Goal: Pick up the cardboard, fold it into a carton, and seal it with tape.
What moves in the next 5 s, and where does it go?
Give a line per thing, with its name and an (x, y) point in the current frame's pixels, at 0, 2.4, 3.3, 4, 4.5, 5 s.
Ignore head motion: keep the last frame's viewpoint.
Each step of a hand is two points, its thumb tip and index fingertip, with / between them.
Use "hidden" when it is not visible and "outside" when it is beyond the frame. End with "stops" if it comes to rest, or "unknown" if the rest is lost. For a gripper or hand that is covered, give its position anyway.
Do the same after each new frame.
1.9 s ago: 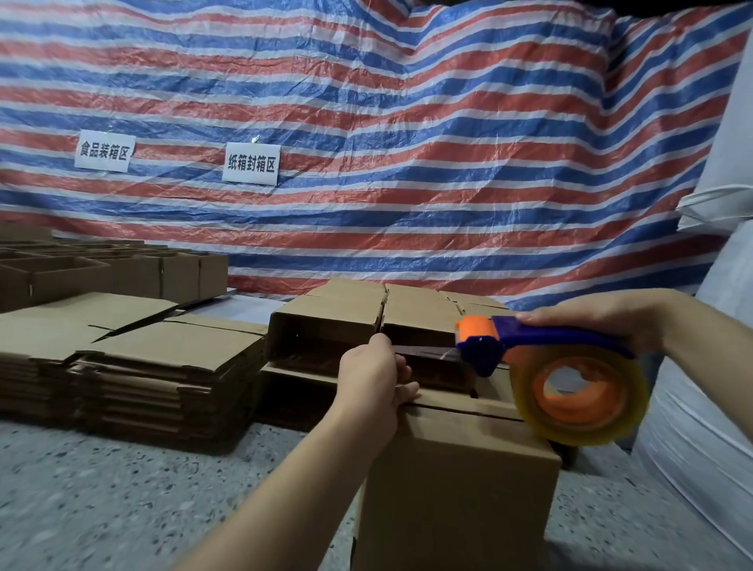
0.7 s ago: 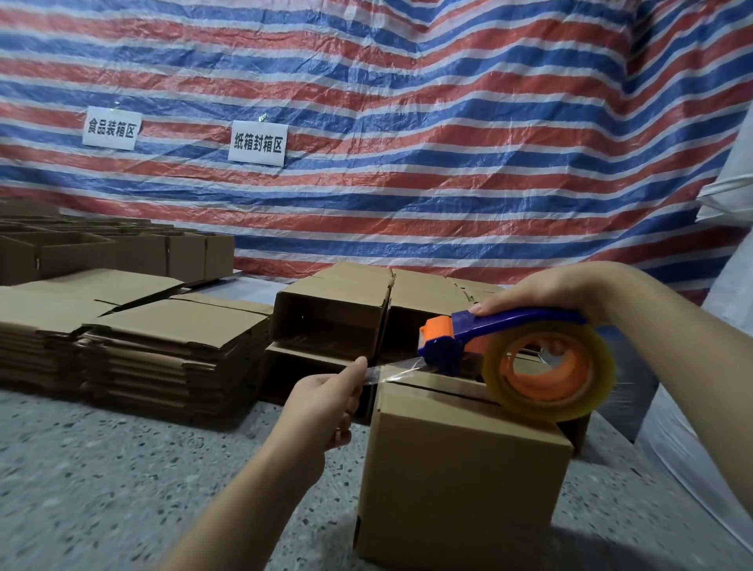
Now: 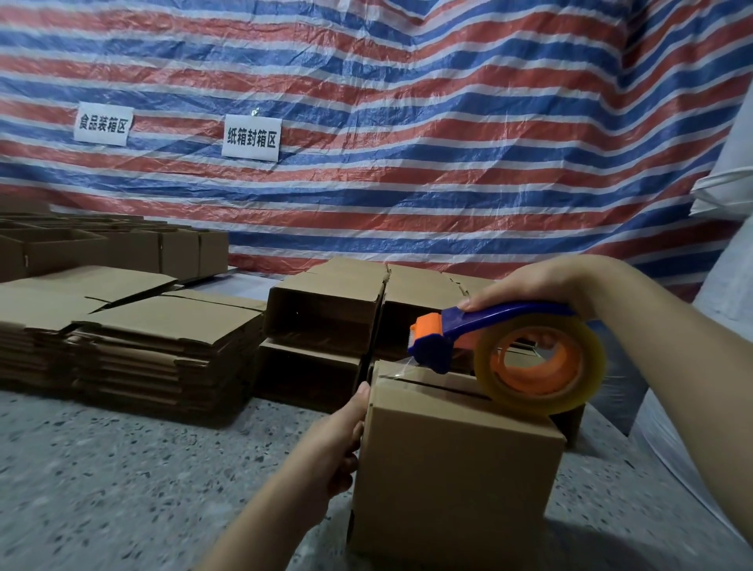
blue and orange tape dispenser: (515, 351) (690, 427) (687, 489) (672, 519) stops
left hand: (373, 381)/(382, 440) (513, 441)/(469, 362) (563, 447)/(549, 388) (568, 448)/(553, 386) (566, 444)/(540, 383) (547, 460)/(541, 368)
right hand: (461, 310)/(478, 321) (598, 381)/(624, 415) (600, 475)/(632, 457) (596, 393)/(561, 452) (539, 411)/(509, 428) (557, 409)/(529, 383)

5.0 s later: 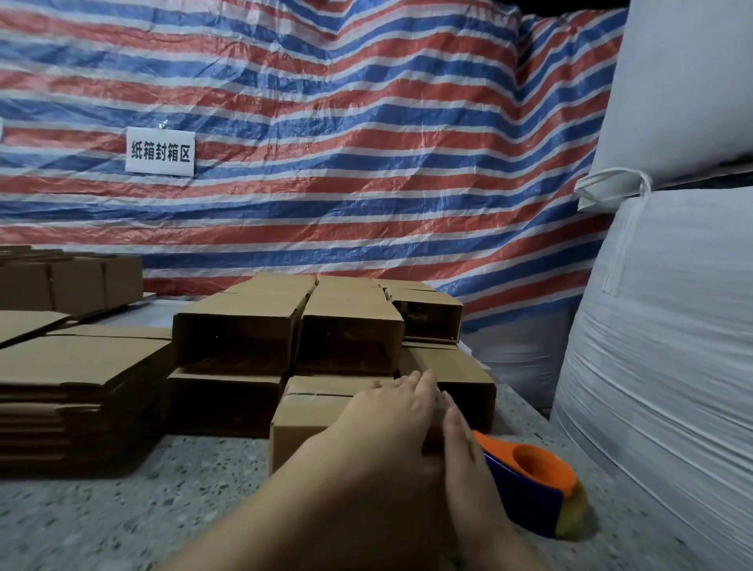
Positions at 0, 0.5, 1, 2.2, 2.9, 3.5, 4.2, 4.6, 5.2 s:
brown cardboard carton: (359, 473) (356, 480) (352, 481) (441, 338) (464, 326) (448, 337) (437, 335) stops
left hand: (448, 448)/(440, 362) (397, 436)/(371, 389) (278, 443)/(276, 411) (413, 323)/(380, 277) (419, 313)/(425, 303) (419, 324)/(404, 314) (327, 308)/(296, 338) (194, 339)/(183, 342) (140, 377)/(137, 367)
right hand: (449, 399)/(434, 377) (450, 409)/(432, 394) (423, 425)/(425, 393) (503, 316)/(485, 314) (500, 305)/(496, 309) (491, 305)/(485, 316) (430, 257)/(423, 285) (358, 283)/(341, 319) (303, 318)/(308, 315)

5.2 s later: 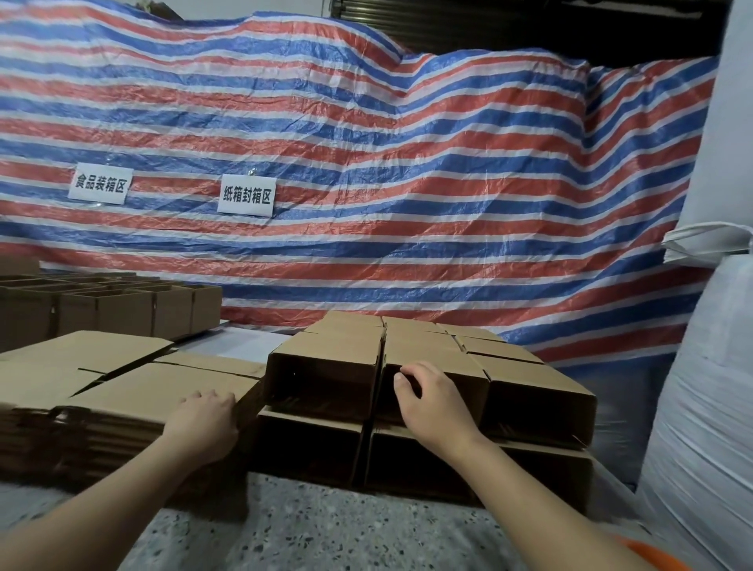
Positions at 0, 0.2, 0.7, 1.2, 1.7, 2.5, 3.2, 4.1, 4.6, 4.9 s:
brown cardboard carton: (165, 389) (163, 394) (158, 379) (341, 243) (440, 317) (444, 492) (449, 506) (446, 508) (446, 516) (451, 516)
left hand: (237, 412)/(233, 401) (234, 426)/(231, 408) (209, 369)/(212, 375) (322, 219)/(341, 213) (391, 223)/(384, 231) (397, 388)/(383, 403) (410, 397)/(376, 393) (396, 405)/(441, 438) (417, 436)/(424, 440) (411, 443)/(414, 428)
right hand: (397, 371)/(397, 367) (385, 374)/(385, 374) (369, 370)/(367, 378) (474, 214)/(457, 231) (582, 212)/(555, 247) (573, 417)/(545, 447) (589, 422)/(539, 441) (584, 451)/(519, 469) (583, 464)/(521, 477) (585, 466)/(523, 477)

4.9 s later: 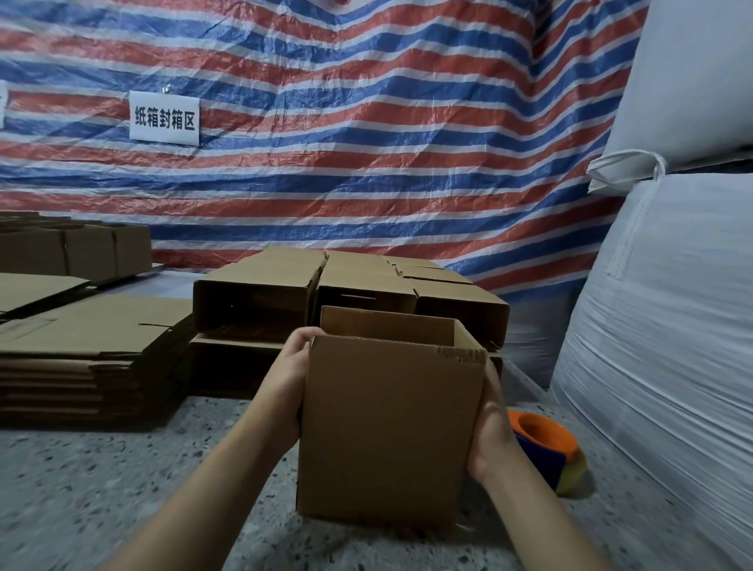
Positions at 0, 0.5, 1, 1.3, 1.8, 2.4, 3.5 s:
brown cardboard carton: (391, 420) (390, 420) (388, 421) (386, 425) (386, 431) stops
left hand: (334, 348)/(336, 333) (334, 342)/(347, 348) (302, 322)/(356, 348) (337, 338)/(353, 350) (335, 350)/(335, 339) (336, 345)/(347, 330) (420, 371)/(419, 344)
right hand: (486, 354)/(433, 366) (462, 357)/(442, 385) (456, 357)/(442, 383) (458, 353)/(433, 377) (446, 360)/(421, 370) (449, 358)/(432, 354) (478, 359)/(482, 379)

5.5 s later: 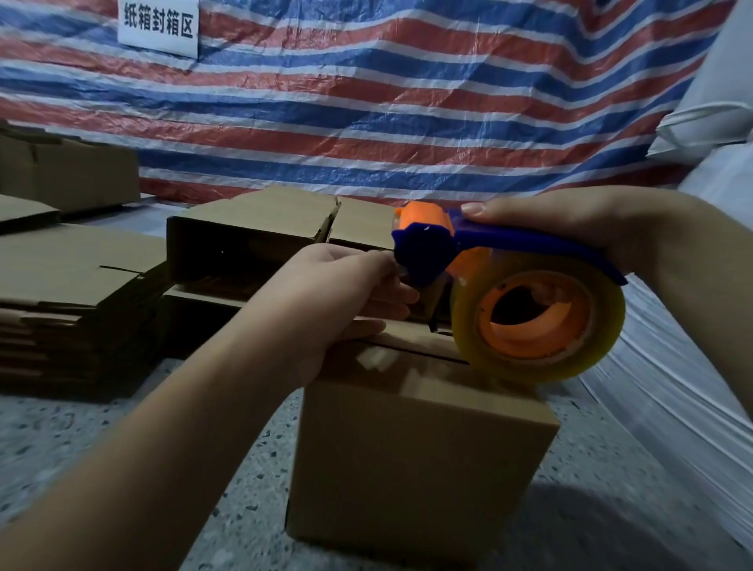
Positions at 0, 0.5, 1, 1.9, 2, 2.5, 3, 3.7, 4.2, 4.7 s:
blue and orange tape dispenser: hidden hidden (521, 304) (490, 307) (491, 307) (489, 308) (490, 306) (623, 331) (604, 359) (687, 397)
brown cardboard carton: (418, 445) (418, 445) (418, 445) (413, 445) (414, 445) (419, 446) (413, 450) (433, 452) (452, 450) (469, 448)

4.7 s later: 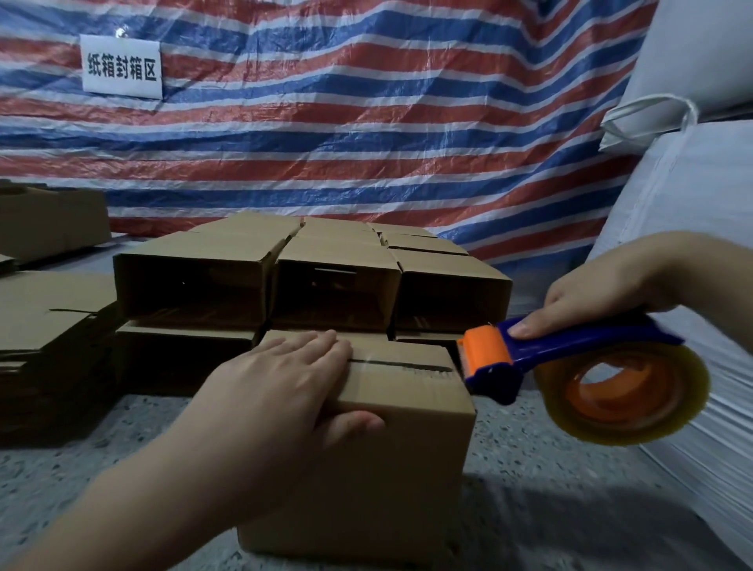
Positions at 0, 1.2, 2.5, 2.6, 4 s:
blue and orange tape dispenser: (594, 377) (549, 442) (565, 458) stops
left hand: (392, 417)/(379, 312) (493, 429)/(476, 334) (492, 431)/(471, 331) (493, 432)/(470, 325) (263, 364)/(257, 325)
right hand: (510, 339)/(567, 368) (491, 427)/(543, 422) (457, 403)/(437, 418) (507, 356)/(467, 357) (464, 371)/(415, 366)

